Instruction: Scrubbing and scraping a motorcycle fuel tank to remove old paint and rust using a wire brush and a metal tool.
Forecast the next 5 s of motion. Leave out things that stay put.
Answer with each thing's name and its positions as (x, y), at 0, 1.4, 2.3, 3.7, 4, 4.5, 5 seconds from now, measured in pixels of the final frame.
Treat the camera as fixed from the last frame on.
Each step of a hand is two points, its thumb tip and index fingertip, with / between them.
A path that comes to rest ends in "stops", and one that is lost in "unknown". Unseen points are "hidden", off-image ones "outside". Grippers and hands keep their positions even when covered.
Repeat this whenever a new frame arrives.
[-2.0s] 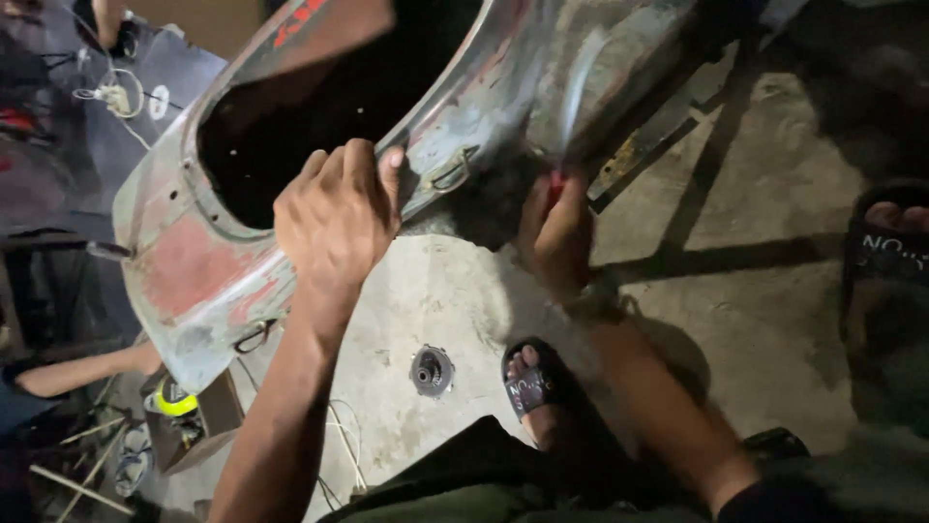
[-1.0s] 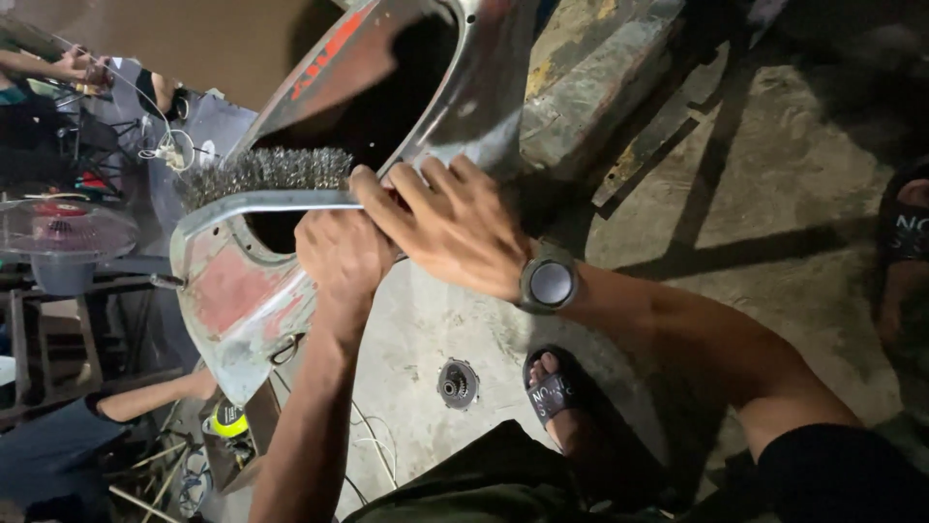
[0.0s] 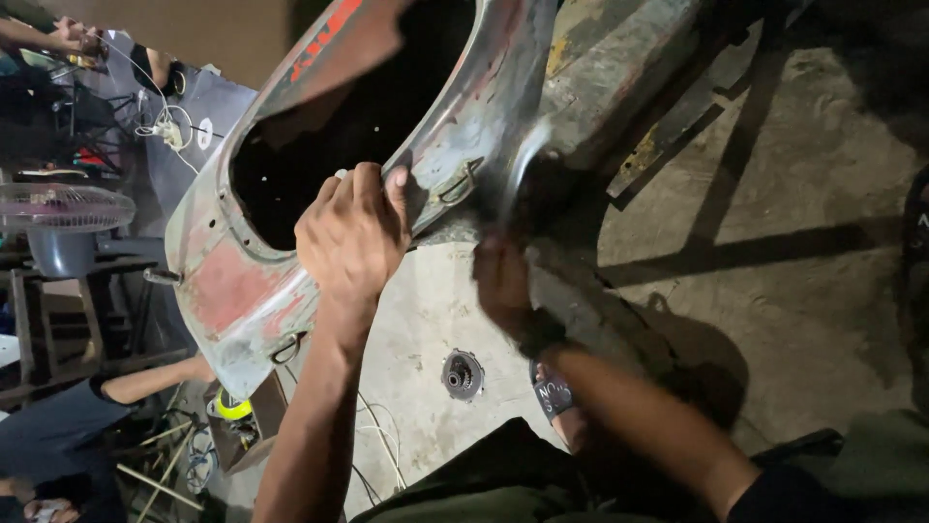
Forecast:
wire brush with red handle: (518, 177) (527, 168) (518, 179) (521, 200) (517, 203) (506, 216) (521, 198)
right hand: (491, 242)/(478, 239) (482, 238)/(466, 252) (480, 244)/(466, 263) (490, 252)/(475, 261) (485, 254)/(474, 263) (472, 264)/(459, 276) (484, 251)/(465, 280)

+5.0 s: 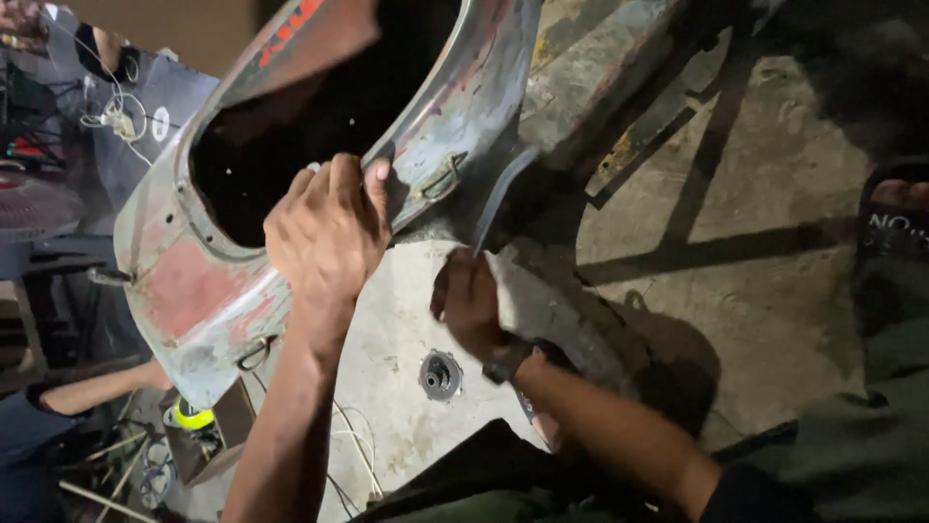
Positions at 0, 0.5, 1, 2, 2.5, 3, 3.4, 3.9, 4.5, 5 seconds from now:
wire brush with red handle: (498, 199) (513, 171) (515, 166) (514, 176) (514, 183) (506, 188) (564, 157) outside (428, 191) (454, 189)
left hand: (383, 165)/(356, 189) (385, 153)/(359, 178) (387, 154)/(360, 180) (376, 154)/(353, 179) (376, 156)/(352, 180) (374, 151)/(350, 173) (345, 165)/(322, 135) (386, 331)/(370, 317) (365, 319)/(363, 298) (299, 314)/(334, 286)
right hand: (461, 253)/(442, 283) (470, 231)/(455, 256) (477, 219)/(452, 255) (482, 223)/(464, 261) (476, 233)/(456, 276) (469, 243)/(454, 266) (524, 210)/(498, 226) (433, 69)/(422, 69) (477, 172)/(457, 136) (513, 172)/(492, 133)

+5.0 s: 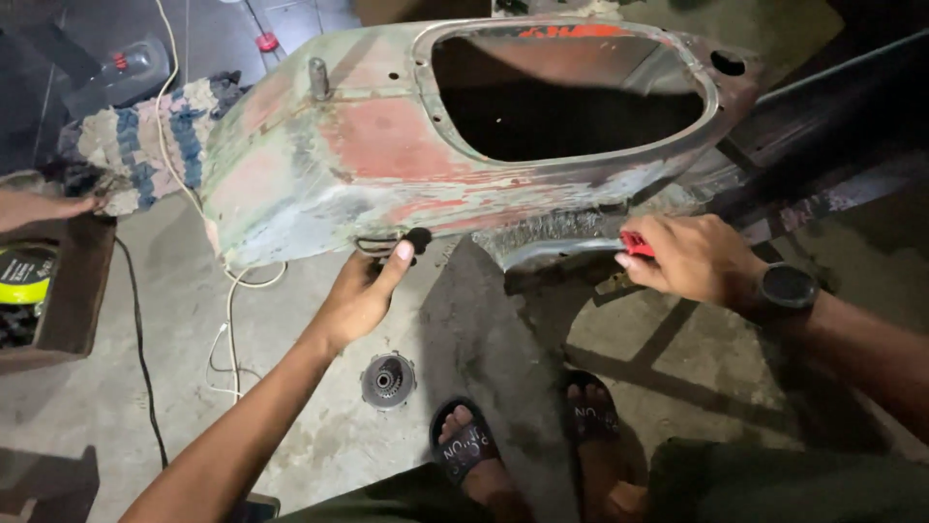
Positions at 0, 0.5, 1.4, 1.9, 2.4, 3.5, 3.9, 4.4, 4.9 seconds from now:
wire brush with red handle: (569, 241) (557, 230) (525, 236) (517, 243) (516, 236) (504, 247) stops
left hand: (411, 247)/(419, 245) (373, 251)/(372, 240) (402, 301)/(394, 259) (396, 289)/(398, 258) (405, 291)/(402, 262) (395, 275)/(392, 239) (393, 272)/(390, 232) (390, 270)/(388, 241) (392, 257)/(389, 248)
right hand: (626, 259)/(629, 226) (617, 250)/(629, 225) (590, 254)/(602, 231) (582, 262)/(599, 241) (579, 263)/(589, 240) (542, 279)/(543, 259) (535, 283)/(530, 259) (545, 275)/(547, 268) (548, 289)/(543, 274)

